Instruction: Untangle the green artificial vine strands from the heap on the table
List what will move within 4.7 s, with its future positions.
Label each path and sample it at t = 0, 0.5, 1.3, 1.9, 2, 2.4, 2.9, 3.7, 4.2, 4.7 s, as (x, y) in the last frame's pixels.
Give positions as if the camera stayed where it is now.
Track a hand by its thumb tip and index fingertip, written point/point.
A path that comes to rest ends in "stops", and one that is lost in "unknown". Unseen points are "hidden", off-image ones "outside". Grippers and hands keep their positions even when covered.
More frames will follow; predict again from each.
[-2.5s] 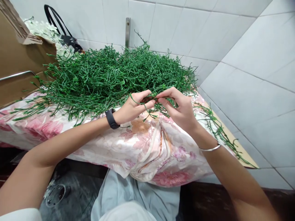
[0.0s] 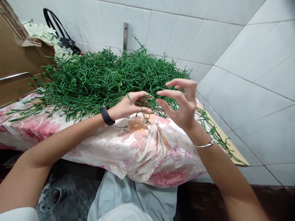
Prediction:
tangled green vine sprig: (144, 106) (151, 100) (135, 103) (139, 117) (143, 114) (145, 114) (145, 115) (145, 117) (146, 121) (147, 120)
left hand: (153, 113)/(154, 101) (151, 103)/(150, 96) (143, 90)/(141, 93) (152, 96)/(151, 101) (153, 99)/(152, 102) (151, 97)/(149, 102) (152, 105)/(154, 99) (148, 103)/(148, 100) (152, 106)/(150, 102) (152, 107)/(149, 105)
right hand: (157, 100)/(158, 94) (169, 90)/(167, 86) (184, 94)/(177, 81) (157, 99)/(155, 98) (159, 97)/(157, 96) (151, 103)/(152, 98) (154, 100)/(155, 101) (153, 102)/(153, 101) (156, 104)/(158, 109) (158, 98)/(168, 109)

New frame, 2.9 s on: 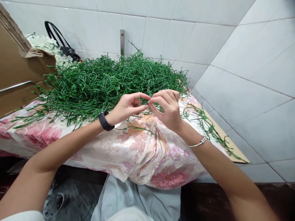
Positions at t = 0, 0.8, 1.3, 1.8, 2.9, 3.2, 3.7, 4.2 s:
tangled green vine sprig: (142, 117) (142, 119) (143, 123) (144, 122) (143, 119) (142, 115) (147, 114) (148, 114)
left hand: (149, 106)/(151, 101) (145, 105)/(145, 102) (149, 108)/(146, 104) (149, 109)/(146, 107) (145, 108)/(145, 101) (143, 99)/(147, 96) (147, 106)/(151, 82) (147, 104)/(149, 85)
right hand: (151, 102)/(151, 103) (150, 104)/(150, 103) (152, 106)/(154, 111) (154, 100)/(165, 110) (161, 89)/(161, 83) (160, 97)/(156, 99) (154, 100)/(153, 98) (155, 100)/(156, 97)

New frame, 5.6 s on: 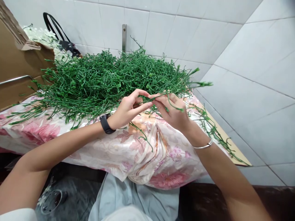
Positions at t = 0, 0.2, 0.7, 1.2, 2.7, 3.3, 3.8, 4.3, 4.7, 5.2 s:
tangled green vine sprig: (150, 110) (150, 111) (148, 122) (147, 121) (145, 127) (143, 124) (149, 118) (150, 111) stops
left hand: (151, 105)/(151, 98) (152, 105)/(150, 106) (153, 107)/(150, 113) (153, 106)/(148, 112) (151, 105)/(149, 111) (150, 101)/(151, 110) (157, 108)/(153, 113) (158, 116)/(163, 93) (147, 102)/(152, 101) (153, 107)/(151, 97)
right hand: (156, 102)/(151, 99) (155, 105)/(149, 101) (157, 102)/(157, 110) (159, 95)/(165, 108) (181, 81)/(172, 84) (162, 100)/(165, 98) (161, 98)/(166, 98) (156, 104)/(158, 105) (155, 104)/(151, 102) (156, 107)/(146, 99)

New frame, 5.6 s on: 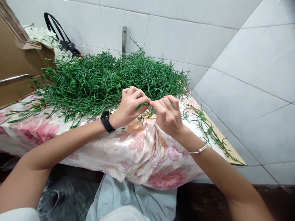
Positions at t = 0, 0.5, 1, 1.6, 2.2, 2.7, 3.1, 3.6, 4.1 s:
tangled green vine sprig: (147, 112) (135, 105) (142, 108) (147, 111) (146, 110) (147, 108) (148, 110) (148, 111) (137, 117)
left hand: (151, 105)/(150, 103) (138, 94)/(137, 93) (146, 105)/(150, 92) (147, 104)/(149, 99) (147, 104)/(143, 101) (143, 106)/(148, 105) (145, 106)/(146, 105) (146, 108)/(145, 106) (145, 100)/(142, 98)
right hand: (156, 107)/(149, 104) (189, 82)/(197, 77) (165, 94)/(162, 90) (151, 107)/(151, 106) (152, 107)/(148, 101) (150, 110)/(149, 108) (150, 109)/(149, 107) (157, 105)/(153, 100) (163, 95)/(161, 85)

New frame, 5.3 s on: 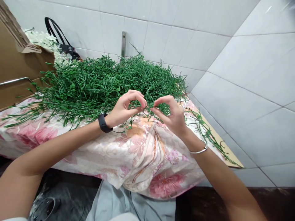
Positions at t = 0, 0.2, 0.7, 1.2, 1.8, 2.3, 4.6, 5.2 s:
tangled green vine sprig: (141, 117) (141, 115) (143, 115) (144, 117) (144, 117) (145, 116) hidden (155, 114)
left hand: (145, 108)/(143, 108) (141, 106)/(142, 107) (142, 106)/(148, 103) (144, 110)/(148, 106) (147, 110)/(147, 109) (146, 111)/(150, 108) (153, 110)/(154, 113) (158, 110)/(157, 107)
right hand: (153, 110)/(156, 105) (152, 112)/(156, 110) (150, 112)/(147, 104) (151, 112)/(150, 109) (146, 116)/(149, 111) (149, 114)/(146, 112) (164, 65)/(123, 83) (164, 104)/(164, 103)

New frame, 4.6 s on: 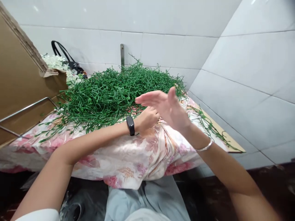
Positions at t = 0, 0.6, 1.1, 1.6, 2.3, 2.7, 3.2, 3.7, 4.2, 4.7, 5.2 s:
tangled green vine sprig: hidden (164, 117) (158, 116) (159, 118) (157, 118) (156, 118) (153, 122) (156, 119) (157, 119) (159, 119) (159, 115)
left hand: (161, 113)/(162, 115) (166, 113)/(165, 111) (161, 110)/(160, 107) (161, 110)/(160, 108) (163, 111)/(157, 111) (158, 107)/(153, 110) (158, 114)/(154, 116) (159, 113)/(162, 106) (159, 111)/(162, 104) (157, 112)/(161, 108) (152, 109)/(159, 105)
right hand: (175, 85)/(143, 98) (172, 107)/(171, 106) (162, 112)/(160, 106) (166, 110)/(162, 108) (165, 110)/(161, 111) (161, 103)/(161, 108) (177, 94)/(173, 97) (172, 99)/(167, 96) (161, 113)/(162, 110) (165, 107)/(165, 110) (171, 105)/(170, 110)

